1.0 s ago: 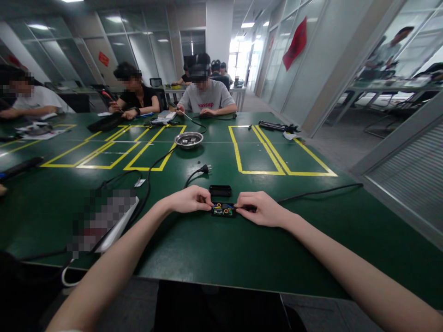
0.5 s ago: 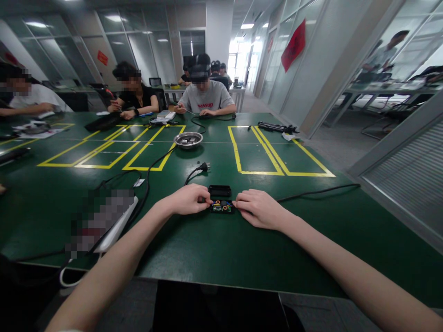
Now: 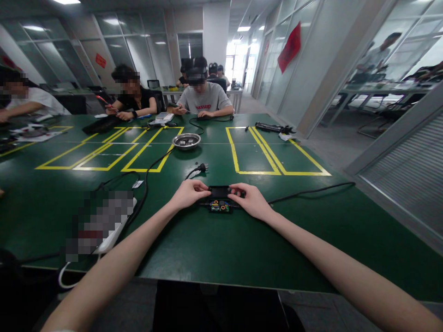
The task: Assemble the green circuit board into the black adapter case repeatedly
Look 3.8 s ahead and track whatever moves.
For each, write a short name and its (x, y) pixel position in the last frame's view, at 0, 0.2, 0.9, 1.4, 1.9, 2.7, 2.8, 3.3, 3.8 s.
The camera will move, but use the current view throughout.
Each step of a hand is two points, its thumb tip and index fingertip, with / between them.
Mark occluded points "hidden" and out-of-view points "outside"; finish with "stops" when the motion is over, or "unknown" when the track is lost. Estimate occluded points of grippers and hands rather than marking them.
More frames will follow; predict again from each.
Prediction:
black adapter case top cover: (219, 192) (218, 192) (219, 197) (219, 204) (219, 205) (223, 201) (223, 201) (229, 197) (227, 195)
black adapter case bottom shell: (219, 210) (219, 210) (219, 210) (219, 210) (219, 210) (223, 206) (224, 206) (231, 203) (228, 200)
left hand: (210, 194)/(208, 195) (209, 195)/(206, 194) (208, 196)/(205, 199) (212, 205)/(206, 205) (222, 213)/(209, 207) (222, 210)/(216, 207) (223, 210)/(216, 208) (223, 208)/(227, 193) (224, 203)/(225, 194)
right hand: (228, 196)/(226, 190) (227, 197)/(228, 191) (229, 202)/(233, 202) (229, 208)/(230, 207) (225, 214)/(224, 205) (225, 207)/(221, 203) (223, 209)/(221, 204) (232, 190)/(229, 202) (227, 205)/(222, 194)

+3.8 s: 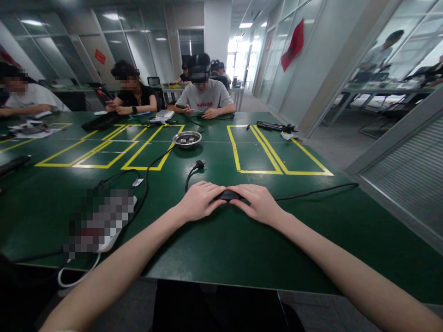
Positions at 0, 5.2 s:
left hand: (225, 202)/(227, 193) (224, 211)/(229, 209)

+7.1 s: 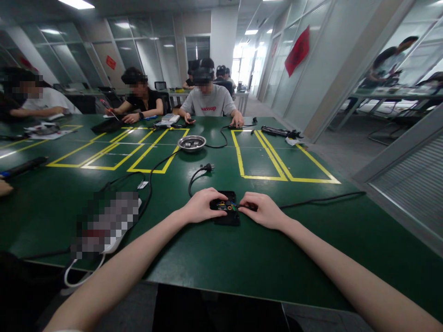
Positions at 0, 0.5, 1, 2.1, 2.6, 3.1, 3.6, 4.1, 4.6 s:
green circuit board with attached power cords: (228, 207) (226, 205) (223, 216) (228, 213) (227, 212) (226, 214) (226, 213) (226, 208) (226, 208)
left hand: (225, 216)/(228, 203) (212, 207)/(213, 205) (212, 216)/(209, 213) (218, 215)/(216, 215) (220, 215)/(215, 215) (216, 216)/(216, 215) (217, 216)/(213, 215) (213, 195)/(212, 195) (216, 199)/(213, 197)
right hand: (238, 208)/(243, 212) (238, 207)/(241, 210) (237, 214)/(238, 220) (241, 215)/(240, 217) (239, 211)/(234, 213) (239, 214)/(236, 215) (240, 215)/(241, 220) (238, 198)/(234, 195) (235, 198)/(235, 195)

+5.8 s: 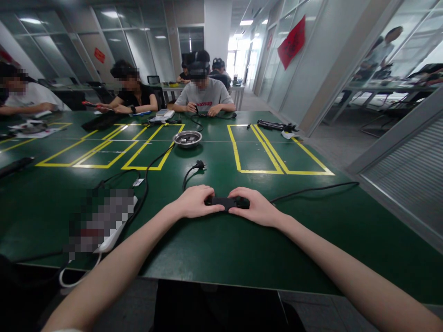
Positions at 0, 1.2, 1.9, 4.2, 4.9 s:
black adapter case top cover: (223, 202) (229, 194) (229, 197) hidden (292, 165)
black adapter case bottom shell: (223, 207) (229, 201) (229, 202) hidden (295, 169)
left hand: (223, 209)/(211, 205) (223, 209)/(230, 187) (226, 206)/(226, 195) (224, 208)/(230, 200) (224, 209)/(230, 202)
right hand: (228, 211)/(228, 203) (234, 193)/(229, 192) (230, 206)/(226, 198) unknown

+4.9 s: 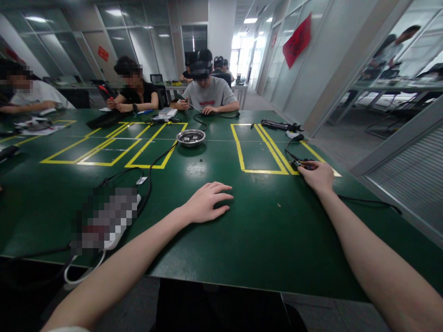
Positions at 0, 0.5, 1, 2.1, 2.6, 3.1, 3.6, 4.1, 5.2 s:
green circuit board with attached power cords: (305, 165) (313, 165) (268, 172) (230, 200) (228, 199) (225, 197) (227, 203) (226, 203) (225, 198)
black adapter case top cover: (296, 165) (298, 165) (259, 173) (224, 188) stops
black adapter case bottom shell: (299, 170) (303, 171) (262, 178) (229, 212) (229, 212) (229, 212) (229, 212) (228, 207) (226, 202)
left hand: (227, 209)/(233, 202) (228, 209)/(232, 204) (227, 205)/(234, 194) (222, 210)/(229, 194) (225, 207)/(228, 197) (213, 197)/(216, 193) (213, 205)/(212, 203) (212, 207)/(211, 204) (210, 199)/(208, 204)
right hand: (298, 168)/(302, 165) (305, 164)/(306, 162) (262, 178)/(261, 169) (236, 209)/(233, 201) (240, 201)/(243, 205) (239, 199)/(241, 202) (243, 201)/(242, 206) (240, 204)/(239, 206) (238, 199)/(239, 203)

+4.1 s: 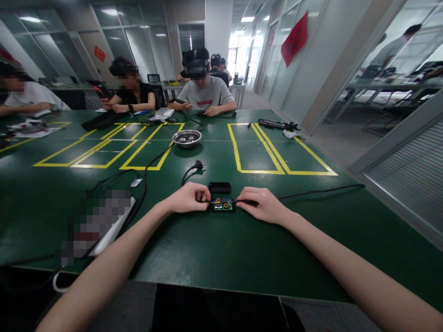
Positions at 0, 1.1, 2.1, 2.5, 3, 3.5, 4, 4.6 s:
black adapter case top cover: (219, 187) (219, 187) (221, 187) (221, 188) (222, 197) (222, 196) (221, 197) (222, 200)
left hand: (207, 208)/(207, 205) (206, 200)/(204, 205) (211, 191)/(209, 189) (209, 191)/(208, 189) (206, 190)/(209, 194) (214, 195)/(213, 197) (227, 206)/(212, 201) (225, 208)/(214, 204)
right hand: (236, 205)/(236, 208) (235, 200)/(235, 204) (233, 191)/(231, 191) (232, 190)/(231, 188) (234, 189)/(234, 197) (230, 200)/(230, 197) (229, 207)/(226, 198) (231, 208)/(230, 203)

